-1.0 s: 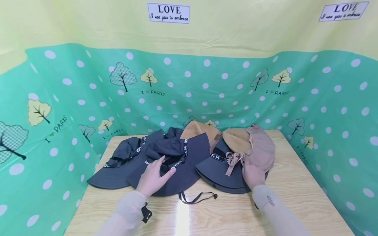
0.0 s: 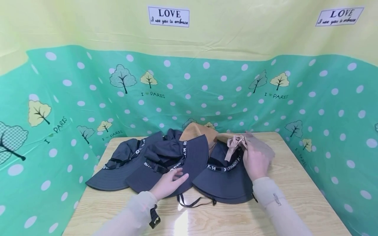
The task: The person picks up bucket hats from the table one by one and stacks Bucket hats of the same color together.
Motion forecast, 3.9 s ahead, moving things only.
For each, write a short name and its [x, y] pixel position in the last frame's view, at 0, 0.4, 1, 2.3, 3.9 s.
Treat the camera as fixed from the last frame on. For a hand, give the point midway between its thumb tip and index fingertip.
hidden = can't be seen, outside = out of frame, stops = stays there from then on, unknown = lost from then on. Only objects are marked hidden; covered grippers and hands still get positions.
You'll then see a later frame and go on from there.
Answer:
tan and pink bucket hat with ribbon: [249, 146] [237, 148] [230, 159] [214, 158] [211, 163]
left hand: [183, 173] [198, 164] [208, 157] [204, 150] [183, 153]
right hand: [246, 146] [229, 145] [206, 168] [224, 146] [241, 144]

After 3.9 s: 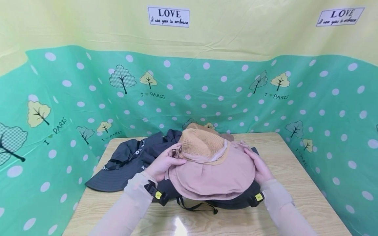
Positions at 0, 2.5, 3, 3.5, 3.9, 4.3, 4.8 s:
tan and pink bucket hat with ribbon: [211, 164] [261, 198] [259, 198] stops
left hand: [183, 153] [227, 195] [225, 198] [223, 199] [222, 199] [206, 185] [165, 172]

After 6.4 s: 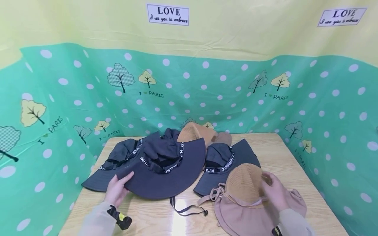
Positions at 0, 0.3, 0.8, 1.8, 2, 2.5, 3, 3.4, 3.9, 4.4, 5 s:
dark gray bucket hat with lettered band: [165, 165] [165, 165] [168, 161] [173, 165] [173, 165] [175, 171] [174, 179] [165, 186] [152, 197] [146, 205] [147, 208]
left hand: [126, 170] [126, 166] [128, 161] [134, 164] [134, 165] [134, 165] [131, 169] [119, 174] [103, 180] [99, 194] [96, 203]
right hand: [262, 177] [256, 175] [228, 175] [199, 168] [200, 169] [206, 166] [216, 163] [210, 169] [198, 183] [191, 197] [190, 203]

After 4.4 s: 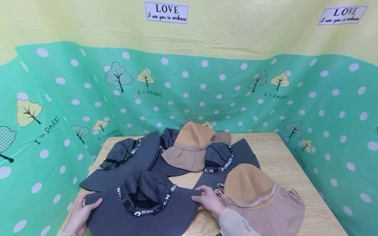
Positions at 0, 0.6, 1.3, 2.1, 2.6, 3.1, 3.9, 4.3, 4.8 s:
dark gray bucket hat with lettered band: [144, 206] [147, 207] [146, 210] [146, 211] [147, 211] [156, 207] stops
left hand: [97, 194] [94, 204] [91, 209] [90, 213] [93, 209] [111, 179] [162, 150] [166, 151] [169, 158]
right hand: [190, 197] [189, 204] [188, 205] [187, 205] [187, 205] [188, 200] [208, 167] [210, 169] [209, 174]

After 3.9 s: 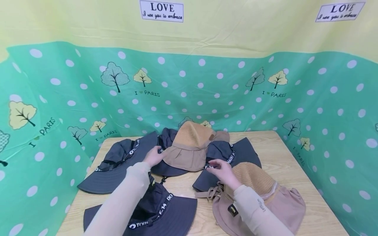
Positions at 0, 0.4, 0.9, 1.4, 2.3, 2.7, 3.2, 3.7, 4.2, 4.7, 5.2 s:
tan bucket hat with leather patch: [191, 145] [191, 145] [189, 147] [190, 146] [188, 144] [188, 145] [183, 149] [176, 152] [174, 157] [179, 162] [185, 162]
left hand: [160, 150] [165, 151] [168, 159] [168, 152] [168, 149] [168, 148] [159, 149] [150, 150] [145, 152] [146, 157] [148, 155]
right hand: [207, 167] [209, 169] [207, 174] [200, 174] [195, 163] [193, 164] [195, 161] [195, 158] [200, 156] [209, 154] [223, 149]

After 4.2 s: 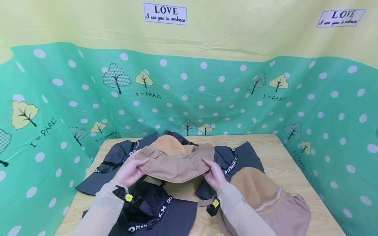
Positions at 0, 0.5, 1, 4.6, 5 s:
tan bucket hat with leather patch: [175, 159] [181, 164] [186, 164] [263, 204] [261, 202]
left hand: [145, 154] [147, 159] [148, 156] [216, 201] [199, 180]
right hand: [201, 158] [210, 156] [224, 152] unknown

